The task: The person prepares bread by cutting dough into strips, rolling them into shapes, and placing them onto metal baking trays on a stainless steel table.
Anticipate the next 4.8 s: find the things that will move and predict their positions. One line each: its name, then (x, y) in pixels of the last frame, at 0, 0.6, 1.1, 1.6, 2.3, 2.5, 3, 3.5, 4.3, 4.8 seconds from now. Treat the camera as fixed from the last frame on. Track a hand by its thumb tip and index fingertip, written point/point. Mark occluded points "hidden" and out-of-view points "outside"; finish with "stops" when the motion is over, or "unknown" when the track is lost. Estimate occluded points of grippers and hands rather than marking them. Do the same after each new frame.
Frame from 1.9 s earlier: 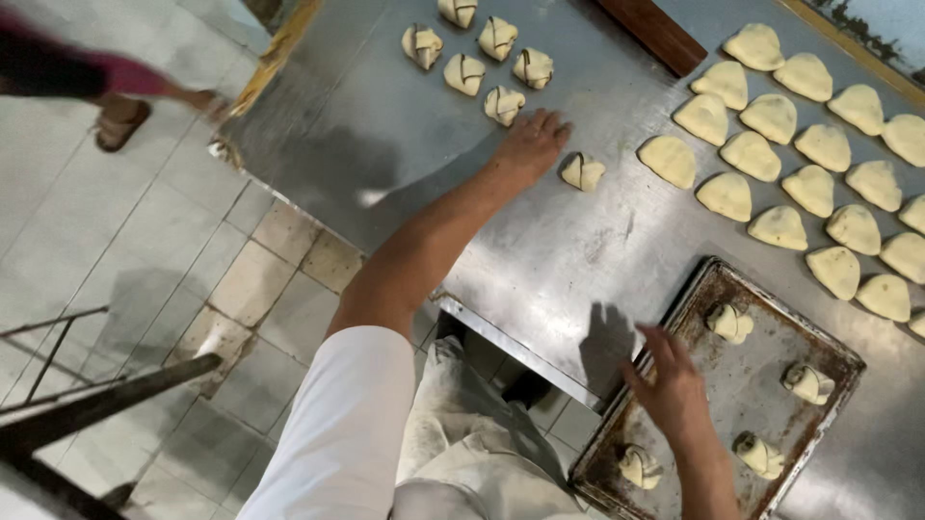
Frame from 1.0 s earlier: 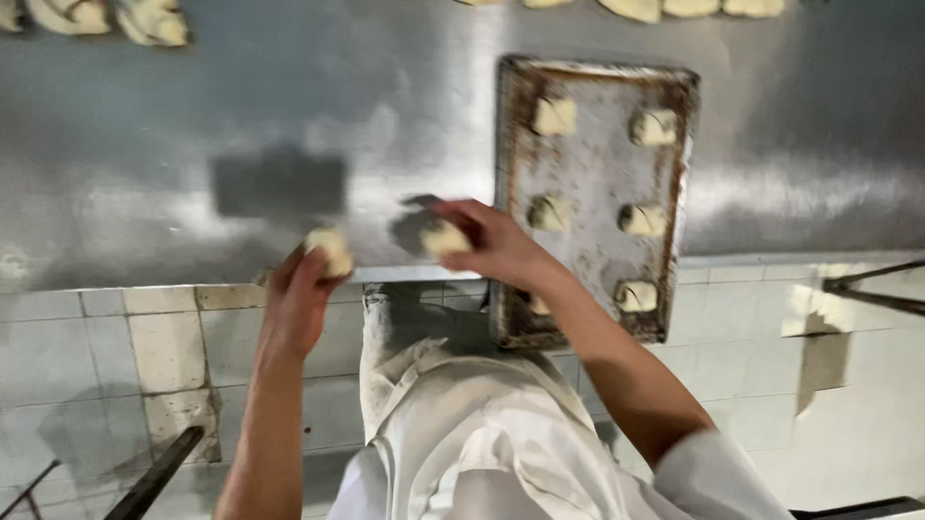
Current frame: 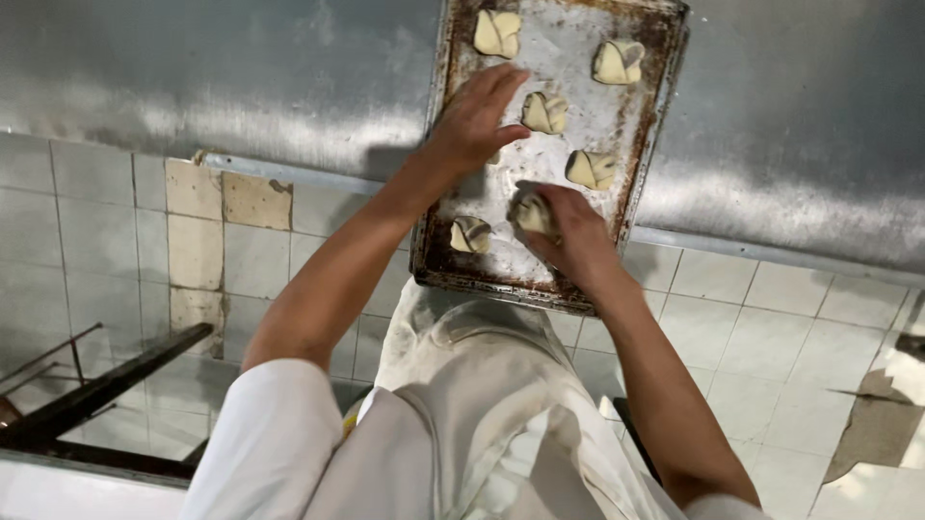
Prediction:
dark-stained metal baking tray: (546, 144) (546, 144) (546, 144) (546, 144) (556, 177) (558, 165) (563, 127) (536, 93) (618, 117) outside
folded dough roll: (497, 160) (502, 150) (473, 138) stops
folded dough roll: (470, 234) (470, 234) (489, 252) (469, 266) (453, 234) stops
folded dough roll: (577, 271) (577, 271) (579, 270) (567, 290) (563, 255) stops
folded dough roll: (619, 61) (619, 61) (619, 61) (619, 61) (619, 61) (619, 61) (619, 61) (616, 66) (606, 40) (606, 40)
left hand: (531, 139)/(528, 72) (498, 172)/(508, 129) (485, 281)/(494, 224) (471, 302)/(476, 249) (410, 246)/(405, 245) (411, 239)/(404, 236) (413, 240)/(405, 236) (417, 240)/(408, 235) (399, 238)/(396, 233) unknown
right hand: (528, 238)/(539, 188) (597, 185)/(605, 147) (571, 303)/(583, 245) (561, 317)/(581, 275) (593, 284)/(596, 284) (599, 285)/(605, 281) (603, 164)/(641, 122) (600, 90)/(620, 15) (608, 249)/(606, 267) (765, 305)/(741, 292)

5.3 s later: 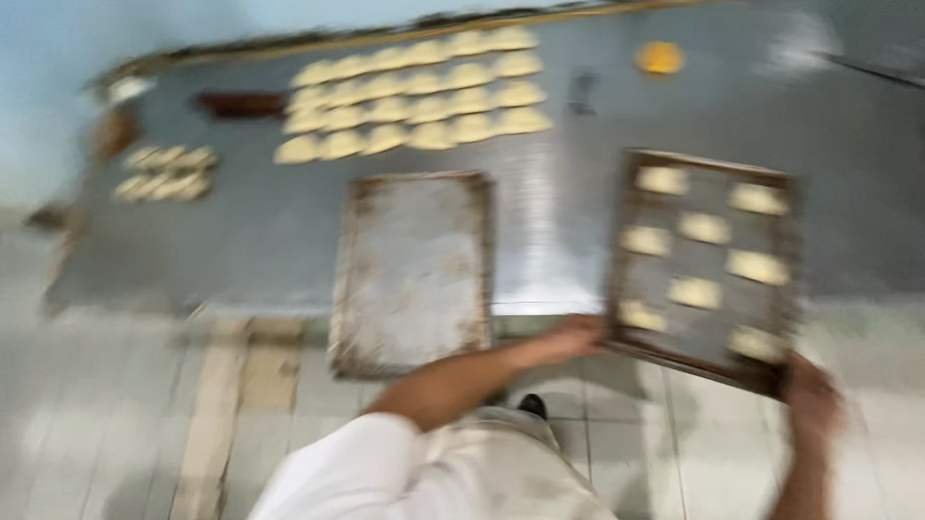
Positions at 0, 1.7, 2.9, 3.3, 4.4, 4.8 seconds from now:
dark-stained metal baking tray: (704, 270) hidden (386, 200) stops
folded dough roll: (163, 188) (163, 188) (171, 207) (265, 191) (209, 182) (209, 182)
folded dough roll: (192, 186) (192, 186) (258, 250) (328, 272) (341, 145) (263, 172)
folded dough roll: (133, 188) (133, 188) (133, 188) (133, 188) (133, 188) (142, 233)
left hand: (605, 335)/(603, 336) (194, 264)/(172, 245) (249, 239)/(247, 218) (328, 217)/(322, 190) (220, 257)/(201, 236) (167, 246)/(161, 225)
right hand: (801, 362)/(803, 369) (216, 221)/(198, 190) (284, 276)/(300, 250) (359, 299)/(372, 271) (387, 164)/(378, 130) (200, 210)/(188, 176)

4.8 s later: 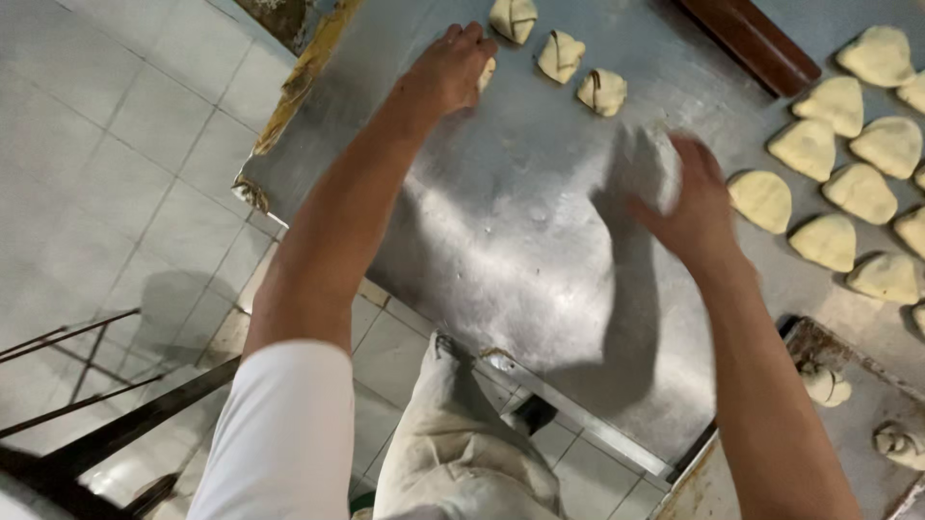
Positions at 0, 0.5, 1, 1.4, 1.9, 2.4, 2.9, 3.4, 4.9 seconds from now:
metal baking tray: (846, 441) (846, 441) (846, 441) (846, 441) (846, 441) (846, 441) (846, 441) (846, 441) (672, 373)
folded dough roll: (483, 72) (518, 305) (665, 513) (673, 514) (665, 502) (656, 488) (646, 472) stops
folded dough roll: (603, 91) (613, 271) outside outside outside outside outside stops
folded dough roll: (513, 17) hidden hidden hidden hidden outside (555, 284) (677, 386) outside
folded dough roll: (561, 55) (561, 55) (561, 55) (561, 55) (561, 55) (526, 19) (583, 343) (721, 426) outside
left hand: (468, 93)/(489, 50) (492, 293)/(491, 263) (618, 484)/(633, 455) (621, 491)/(648, 443) (466, 217)/(464, 166) (490, 29)/outside (506, 279)/(515, 238) (630, 367)/(658, 349) (493, 389)/(495, 372)
right hand: (630, 206)/(671, 139) (572, 275)/(614, 230) outside/(720, 516) outside/(735, 513) (620, 335)/(659, 285) (516, 38)/outside (563, 362)/(599, 316) (711, 447)/(732, 414) (631, 508)/(634, 498)

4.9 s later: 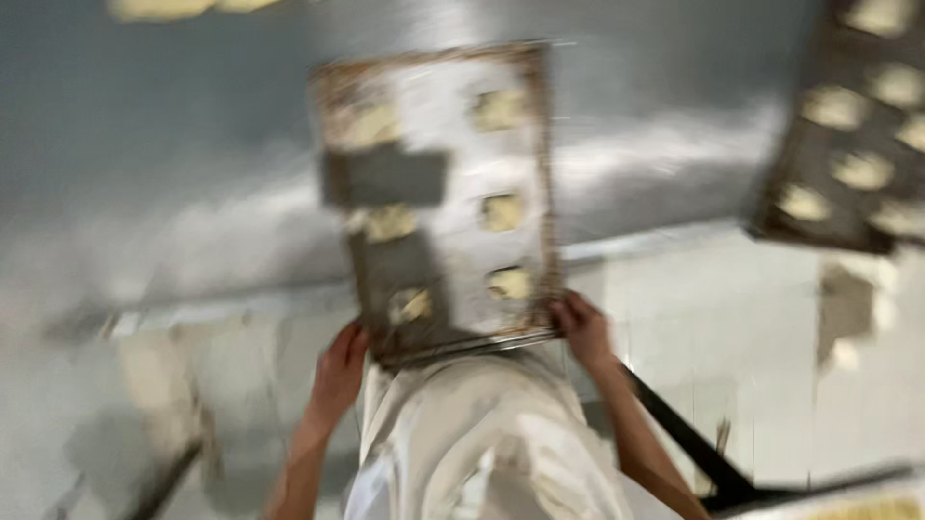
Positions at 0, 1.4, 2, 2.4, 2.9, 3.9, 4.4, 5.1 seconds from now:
metal baking tray: (441, 202) (609, 200) (657, 233) stops
metal baking tray: hidden (807, 332) (492, 180) (414, 150) (356, 41) stops
metal knife: hidden hidden hidden hidden hidden outside outside (722, 138)
left hand: (362, 332)/(361, 317) (473, 246)/(472, 232) (390, 299)/(407, 302) (323, 253)/(317, 247) (233, 284)/(232, 296) (575, 328)/(561, 328) (590, 375)/(581, 379) (378, 433)/(379, 427)
right hand: (558, 305)/(560, 295) (800, 433)/(785, 426) (614, 367)/(604, 322) (519, 287)/(522, 261) (587, 426)/(564, 409) outside outside (711, 180)/(725, 125)

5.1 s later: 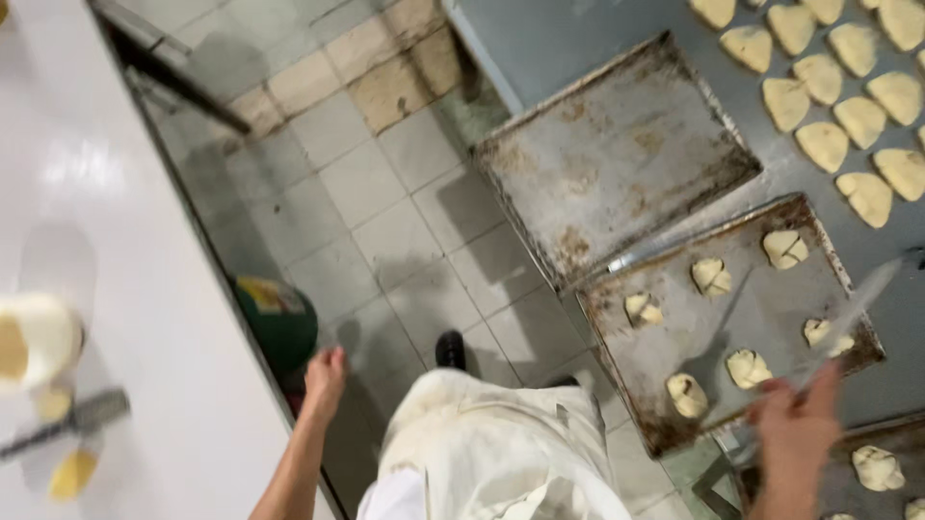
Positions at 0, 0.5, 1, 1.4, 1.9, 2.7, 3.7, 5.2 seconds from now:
metal knife: (817, 354) (586, 160) (571, 266) (468, 280) (439, 73) outside outside outside
pale dough piece: (711, 9) (711, 9) (711, 9) outside outside (442, 42) (460, 47) outside
left hand: (341, 344)/(341, 347) (359, 21)/(361, 8) outside outside outside (421, 13)/(417, 12) (430, 24)/(447, 7) outside
right hand: (780, 398)/(822, 366) (579, 199)/(612, 166) (564, 289)/(605, 276) (443, 313)/(476, 318) (421, 141)/(459, 123) (366, 63)/(404, 38) (371, 54)/(407, 33) (485, 36)/(496, 3)

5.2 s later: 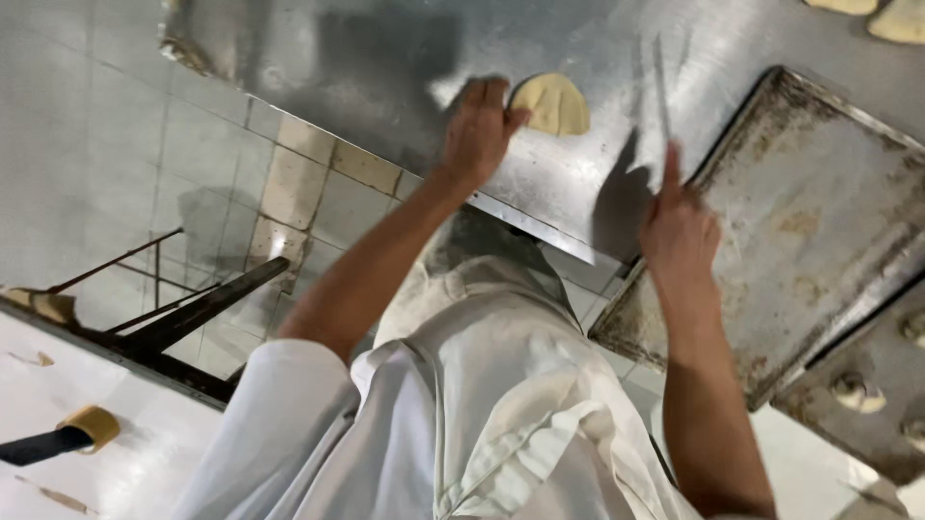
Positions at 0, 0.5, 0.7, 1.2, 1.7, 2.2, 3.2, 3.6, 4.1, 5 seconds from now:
metal knife: (668, 130) (639, 50) stops
pale dough piece: (551, 105) (546, 109) (548, 104) (557, 99) (556, 69) (553, 58) (832, 232) (770, 199) (726, 209) (756, 218)
left hand: (531, 111)/(513, 83) (505, 96)/(503, 72) (533, 78)/(535, 34) (560, 67)/(550, 47) (553, 44)/(543, 33) (559, 28)/(540, 36) (458, 217)/(452, 181) (568, 272)/(566, 217) (701, 233)/(749, 186) (674, 151)/(687, 111)
right hand: (661, 199)/(676, 149) (570, 135)/(592, 135) (591, 105)/(611, 88) (544, 152)/(556, 163) (576, 16)/outside (578, 84)/(582, 51) (801, 235)/(896, 209) (739, 228)/(837, 167) (697, 229)/(769, 193) (657, 242)/(726, 198)

